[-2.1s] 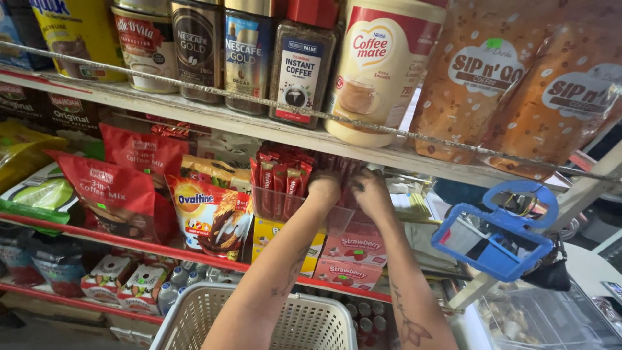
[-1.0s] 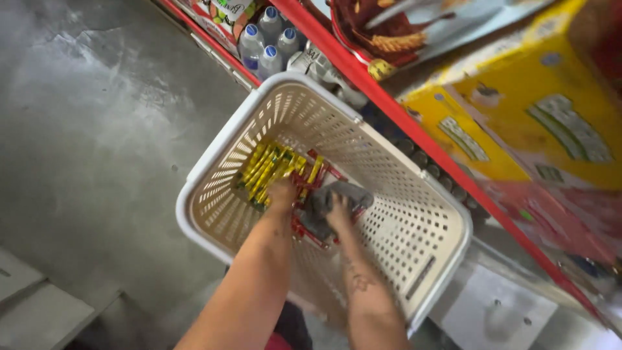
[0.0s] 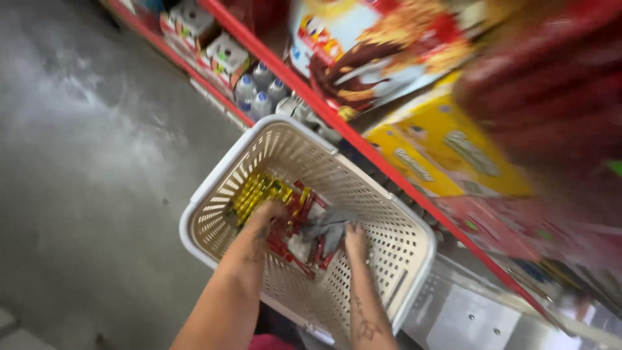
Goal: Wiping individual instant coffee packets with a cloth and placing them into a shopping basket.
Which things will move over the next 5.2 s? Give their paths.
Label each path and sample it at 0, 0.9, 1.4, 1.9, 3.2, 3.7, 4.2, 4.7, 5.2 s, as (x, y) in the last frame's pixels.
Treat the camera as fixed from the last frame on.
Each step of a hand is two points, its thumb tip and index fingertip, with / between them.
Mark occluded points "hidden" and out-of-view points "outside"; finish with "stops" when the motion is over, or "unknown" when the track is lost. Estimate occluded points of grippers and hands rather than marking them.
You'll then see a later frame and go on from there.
gray cloth: (329, 229) (419, 241) (438, 253) (425, 253) (375, 262) (360, 281) (362, 269) (361, 273) (369, 246)
bunch of red coffee sticks: (289, 218) (377, 243) (395, 238) (386, 262) (428, 226) (374, 261) (403, 235) (404, 226) (392, 217)
left hand: (284, 216)/(287, 218) (379, 259)/(378, 243) (379, 255)/(381, 246) (379, 276)/(367, 274) (368, 254)/(372, 242) (434, 276)/(426, 265) (452, 264)/(442, 262) (416, 242)/(410, 245) (414, 224)/(414, 226)
right hand: (348, 220)/(355, 222) (428, 243)/(444, 240) (471, 257)/(449, 234) (444, 256)/(447, 243) (387, 247)/(396, 232) (363, 260)/(372, 239) (369, 251)/(372, 232) (378, 241)/(379, 239) (368, 239)/(386, 225)

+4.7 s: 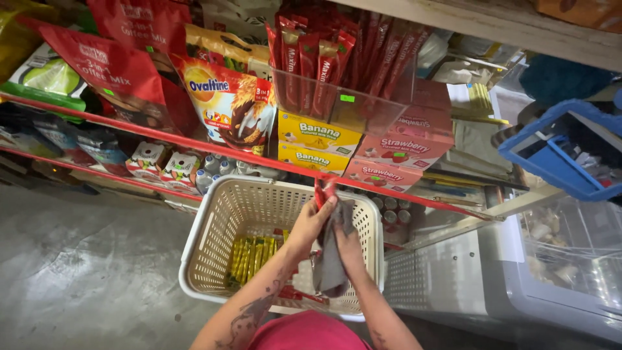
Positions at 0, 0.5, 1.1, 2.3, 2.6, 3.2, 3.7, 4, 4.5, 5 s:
gray cloth: (332, 252) (326, 230) hidden hidden hidden hidden hidden hidden hidden (297, 276)
bunch of red coffee sticks: (324, 194) (310, 192) (433, 153) (381, 33) (387, 31) (383, 40) (386, 41) (387, 36) (394, 35) (381, 76)
left hand: (334, 199)/(337, 206) (325, 188)/(328, 190) (411, 148)/(428, 116) (358, 35)/(358, 44) (365, 33)/(364, 42) (366, 58)/(364, 59) (369, 60)/(364, 60) (369, 53)/(367, 53) (374, 48)/(376, 53) (364, 153)/(366, 142)
right hand: (323, 218)/(336, 223) (320, 223)/(331, 208) (412, 155)/(410, 137) (400, 48)/(392, 36) (404, 32)/(397, 20) (397, 75)/(395, 72) (392, 75)/(396, 62) (400, 71)/(403, 68) (403, 58)/(400, 51) (386, 159)/(384, 149)

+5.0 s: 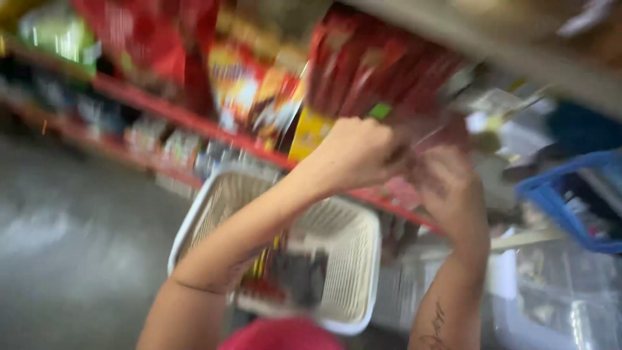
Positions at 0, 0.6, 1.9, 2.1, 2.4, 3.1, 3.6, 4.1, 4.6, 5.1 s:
gray cloth: (297, 276) (320, 275) (318, 269) (315, 268) (330, 275) (319, 243) (361, 246) (354, 239) (353, 237) (349, 236)
bunch of red coffee sticks: hidden hidden (305, 239) (308, 242) (296, 254) (319, 208) (332, 216) (343, 231) (346, 226) (348, 229)
yellow coffee stick: hidden (301, 235) (310, 233) (313, 240) (303, 256) (286, 308) stops
left hand: (389, 161)/(392, 148) (294, 247)/(293, 251) (296, 245)/(300, 245) (293, 243)/(295, 247) (292, 243)/(286, 242) (312, 228)/(313, 221) (332, 227)/(337, 221) (343, 245)/(339, 248) (346, 245)/(343, 246) (349, 250)/(346, 248)
right hand: (410, 170)/(409, 160) (322, 268)/(319, 261) (312, 249)/(320, 246) (313, 248)/(316, 249) (324, 256)/(329, 256) (326, 210)/(328, 202) (374, 248)/(364, 221) (347, 230)/(357, 224) (359, 219)/(366, 215) (363, 225)/(367, 221)

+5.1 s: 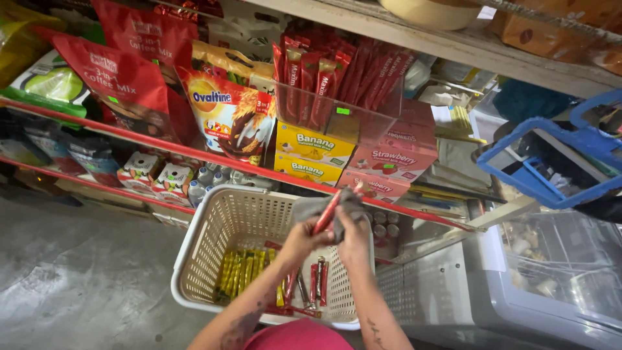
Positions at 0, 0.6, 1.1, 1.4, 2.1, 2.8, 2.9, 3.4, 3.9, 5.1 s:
gray cloth: (326, 212) (365, 202) (333, 226) (356, 239) (409, 165) (343, 208) (344, 211) (355, 219) (392, 136) (408, 138)
bunch of red coffee sticks: (328, 213) (336, 218) (318, 189) (350, 207) (350, 96) (352, 200) (351, 218) (351, 197) (396, 81) hidden
left hand: (332, 232)/(329, 230) (341, 238)/(332, 238) (328, 208)/(326, 200) (330, 214)/(346, 196) (348, 137)/(336, 128) (333, 212)/(335, 229) (341, 219)/(342, 237) (343, 216)/(346, 208) (376, 106)/(386, 96) (383, 111)/(378, 85)
right hand: (341, 207)/(345, 206) (379, 189)/(375, 184) (342, 218)/(341, 209) (354, 226)/(358, 209) (430, 147)/(436, 135) (338, 214)/(343, 200) (363, 199)/(369, 192) (351, 209)/(360, 192) (396, 115)/(405, 100) (404, 127)/(422, 112)

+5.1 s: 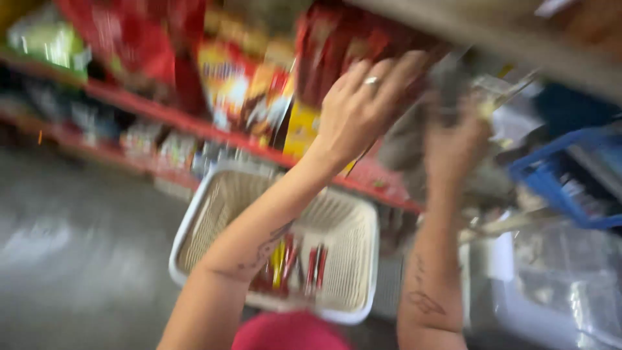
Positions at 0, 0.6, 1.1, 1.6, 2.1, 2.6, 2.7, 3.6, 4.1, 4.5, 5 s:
gray cloth: (428, 122) (321, 275) (316, 255) (311, 248) (347, 201) (330, 192) (316, 195) (386, 199) (371, 195) (366, 185) (387, 189)
pair of red coffee sticks: hidden hidden (306, 237) (306, 225) (313, 199) (341, 176) (337, 181) (335, 185) (356, 201) (348, 198) (354, 190)
left hand: (409, 89)/(409, 59) (301, 246)/(300, 246) (305, 239)/(304, 246) (314, 229)/(312, 227) (317, 206)/(311, 194) (324, 213)/(319, 205) (318, 215)/(311, 214) (337, 199)/(338, 196) (354, 201)/(347, 197) (348, 207)/(345, 197) (348, 205)/(345, 198)
right hand: (425, 110)/(447, 95) (324, 262)/(327, 256) (310, 246)/(316, 248) (308, 230)/(316, 229) (381, 198)/(359, 188) (352, 178)/(340, 173) (320, 187)/(327, 177) (352, 175)/(354, 170) (355, 189)/(359, 182) (361, 181)/(352, 179) (356, 186)/(368, 180)

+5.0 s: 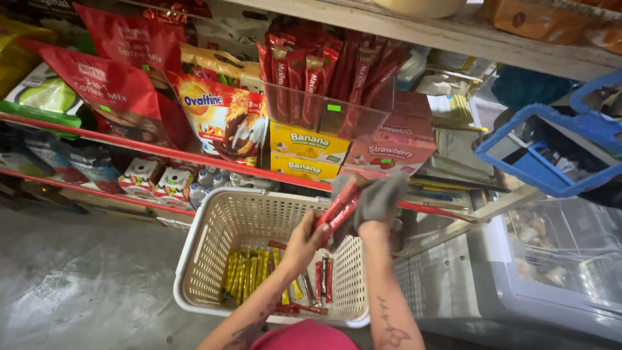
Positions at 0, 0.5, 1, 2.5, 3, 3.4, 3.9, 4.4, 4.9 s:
gray cloth: (375, 202) (332, 212) (347, 201) (346, 252) (390, 170) (375, 132) (310, 283) (310, 283) hidden
pair of red coffee sticks: (337, 209) (347, 193) (332, 230) (341, 209) (407, 118) (377, 56) (369, 68) (381, 69) (374, 68)
left hand: (332, 225)/(330, 218) (331, 234)/(332, 236) (334, 236)/(334, 234) (344, 219)/(356, 205) (398, 118)/(412, 109) (365, 74)/(359, 66) (353, 78)/(353, 75) (359, 72)/(360, 66) (357, 91)/(355, 88)
right hand: (343, 204)/(356, 195) (346, 197)/(342, 197) (347, 189)/(359, 183) (339, 226)/(339, 210) (392, 111)/(402, 109) (367, 96)/(377, 90) (357, 187)/(356, 162) (395, 64)/(398, 61) (378, 102)/(379, 102)

